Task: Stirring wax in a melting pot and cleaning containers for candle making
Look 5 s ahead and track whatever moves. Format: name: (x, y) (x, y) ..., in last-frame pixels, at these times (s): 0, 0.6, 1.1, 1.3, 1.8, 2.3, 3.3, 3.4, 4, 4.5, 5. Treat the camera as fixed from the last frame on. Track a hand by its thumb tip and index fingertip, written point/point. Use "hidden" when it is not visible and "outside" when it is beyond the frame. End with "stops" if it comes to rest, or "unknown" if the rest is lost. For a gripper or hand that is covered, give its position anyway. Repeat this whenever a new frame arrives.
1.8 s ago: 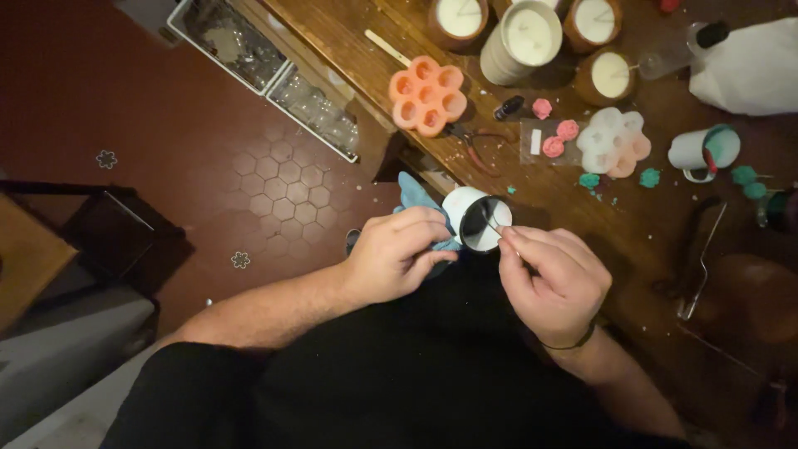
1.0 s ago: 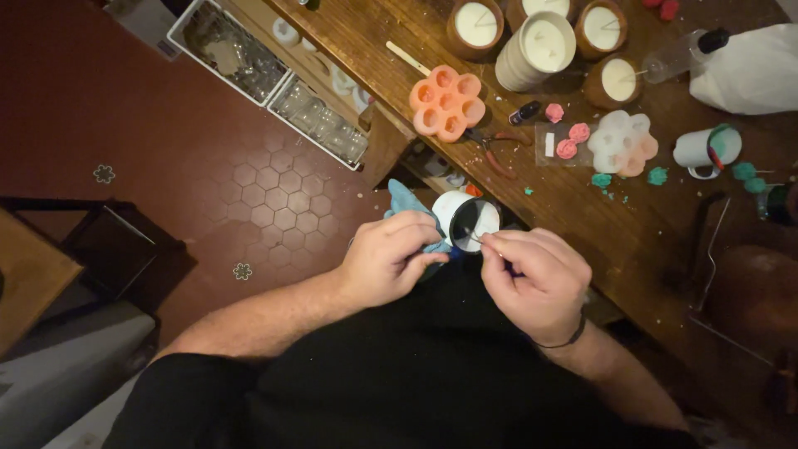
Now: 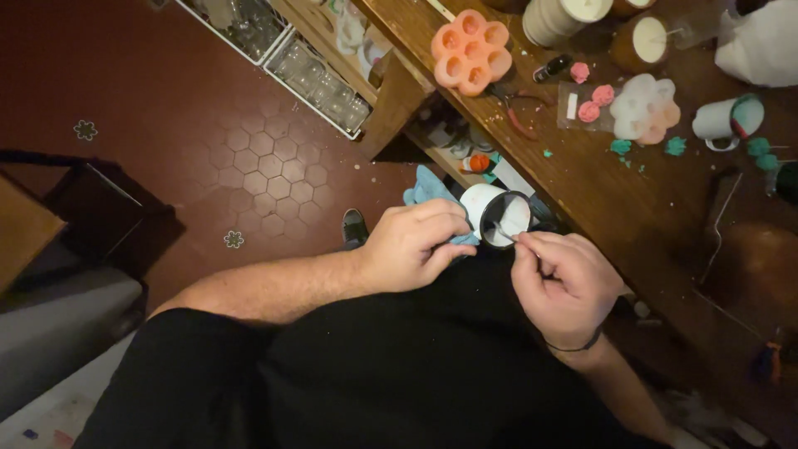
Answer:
white enamel mug with dark wax: (499, 216) (591, 359) outside outside outside (642, 423) (574, 261) (575, 251) (601, 224) (628, 224) (623, 175)
blue cloth: (431, 192) (534, 329) (608, 419) (623, 433) (630, 434) (610, 401) (543, 228) (545, 217) (572, 199) (600, 189) (603, 143)
metal stirring spoon: (504, 232) (607, 371) outside outside outside outside (605, 272) (621, 259) (617, 236) (615, 221) (611, 172)
left hand: (480, 248)/(471, 234) (570, 383)/(565, 368) outside outside outside (622, 448)/(614, 433) (542, 275)/(544, 261) (541, 263)/(545, 250) (570, 243)/(581, 226) (583, 231)/(626, 220) (588, 192)/(621, 170)
right hand: (521, 234)/(521, 232) (622, 376)/(622, 378) outside outside outside outside (608, 280)/(606, 279) (621, 268)/(617, 266) (669, 244)/(648, 233) (689, 257)/(694, 242) (663, 255)/(661, 243)

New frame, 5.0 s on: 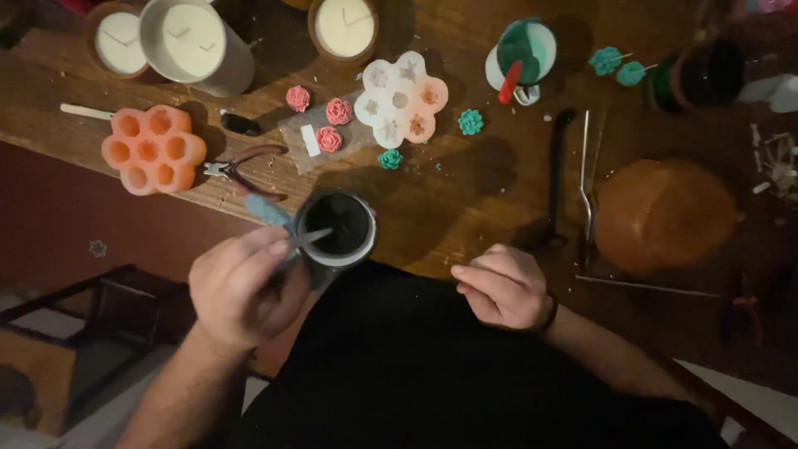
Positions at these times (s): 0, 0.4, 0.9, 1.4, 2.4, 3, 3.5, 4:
white enamel mug with dark wax: (335, 229) (314, 201) (336, 187) (353, 153) (397, 125) (411, 121) (415, 117) (421, 115)
blue cloth: (272, 215) (252, 189) (268, 178) (287, 152) (361, 208) (379, 203) (383, 199) (390, 191)
metal stirring spoon: (309, 237) (278, 211) (302, 195) (327, 160) hidden hidden hidden hidden
left hand: (304, 265)/(291, 247) (274, 229)/(235, 219) (286, 218)/(269, 187) (308, 179)/(312, 149) (356, 134)/(384, 108) (372, 125)/(406, 106) (365, 123)/(414, 102) (374, 120)/(424, 99)
right hand: (459, 286)/(452, 272) (467, 275)/(463, 263) (475, 272)/(470, 257) (471, 269)/(471, 253) (472, 283)/(469, 265) (474, 282)/(475, 265) stops

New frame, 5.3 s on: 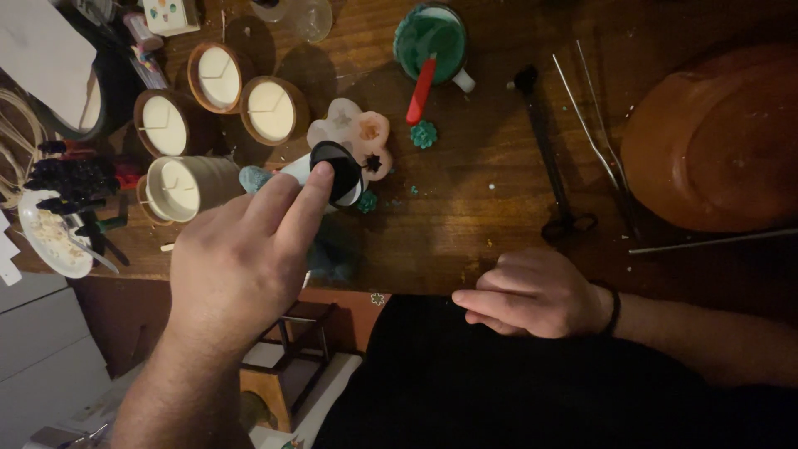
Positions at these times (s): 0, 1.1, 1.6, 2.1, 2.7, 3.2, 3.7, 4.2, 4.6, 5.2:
white enamel mug with dark wax: (328, 176) (325, 174) (322, 174) (320, 174) (316, 177) (319, 148) (329, 135) stops
blue cloth: (329, 249) (330, 243) (329, 243) (327, 241) (322, 240) (325, 227) (327, 222) stops
left hand: (279, 202)/(321, 168) (278, 204)/(320, 169) (278, 201)/(318, 168) (272, 201)/(311, 172) (278, 199)/(300, 175) (265, 161)/(301, 131) (282, 160)/(325, 115) (280, 153)/(328, 111) stops

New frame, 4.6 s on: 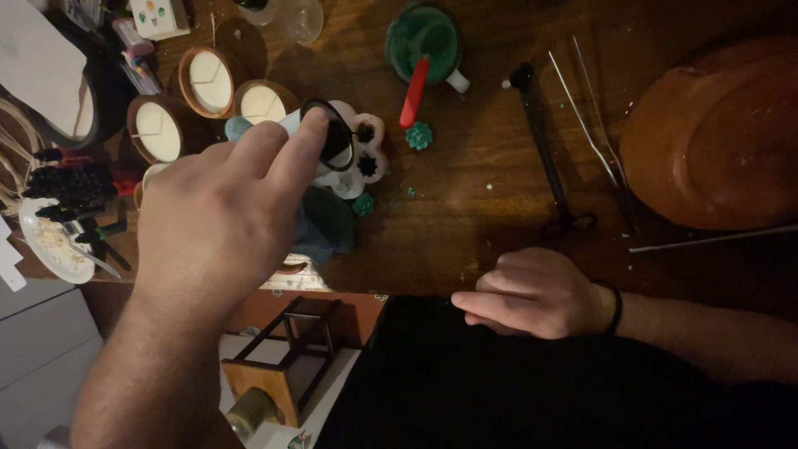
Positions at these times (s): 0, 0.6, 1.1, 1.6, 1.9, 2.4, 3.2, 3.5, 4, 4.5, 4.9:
white enamel mug with dark wax: (320, 135) (319, 135) (318, 133) (313, 138) (309, 144) (302, 147) (247, 178) (232, 242) (265, 233) (292, 205) (296, 201)
blue cloth: (323, 221) (322, 221) (320, 221) (317, 220) (316, 220) (311, 221) (270, 241) (251, 289) (265, 283) (311, 253) (320, 248)
left hand: (272, 154)/(319, 114) (267, 153)/(316, 114) (274, 156)/(317, 115) (277, 163)/(305, 121) (251, 167)/(295, 131) (264, 161)/(281, 135) (209, 213)/(197, 185) (191, 282)/(179, 273) (233, 269)/(243, 242) (251, 234)/(281, 202) (251, 234)/(286, 201)
right hand: (466, 315)/(456, 296) (466, 315)/(456, 296) (466, 313)/(456, 295) (467, 313)/(457, 297) (468, 313)/(457, 296) (468, 313)/(457, 298) (472, 310)/(459, 296) (470, 304)/(506, 314) (473, 297)/(456, 283) (472, 310)/(460, 293) (469, 310)/(459, 293)

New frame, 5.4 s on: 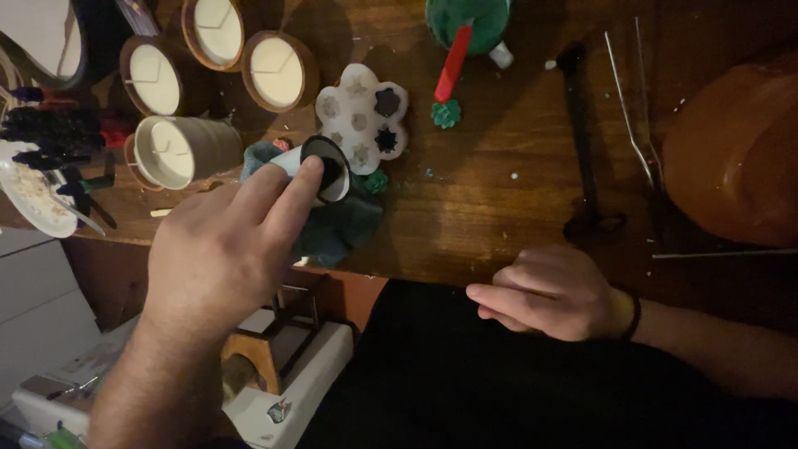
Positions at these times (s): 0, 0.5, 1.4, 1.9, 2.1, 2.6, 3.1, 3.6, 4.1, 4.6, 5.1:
white enamel mug with dark wax: (315, 170) (318, 166) (316, 169) (316, 172) (312, 172) (307, 173) (308, 164) (307, 155) (306, 152) (309, 160) (316, 166)
blue cloth: (338, 224) (340, 222) (348, 219) (354, 220) (352, 220) (350, 219) (354, 216) (356, 212) stops
left hand: (271, 200)/(312, 163) (275, 194)/(319, 160) (283, 207)/(332, 168) (290, 217)/(336, 177) (291, 223)/(338, 183) (292, 217)/(335, 179) (286, 204)/(337, 167) (290, 198)/(341, 156) (282, 189)/(336, 153) (294, 197)/(345, 159) (296, 201)/(348, 168)

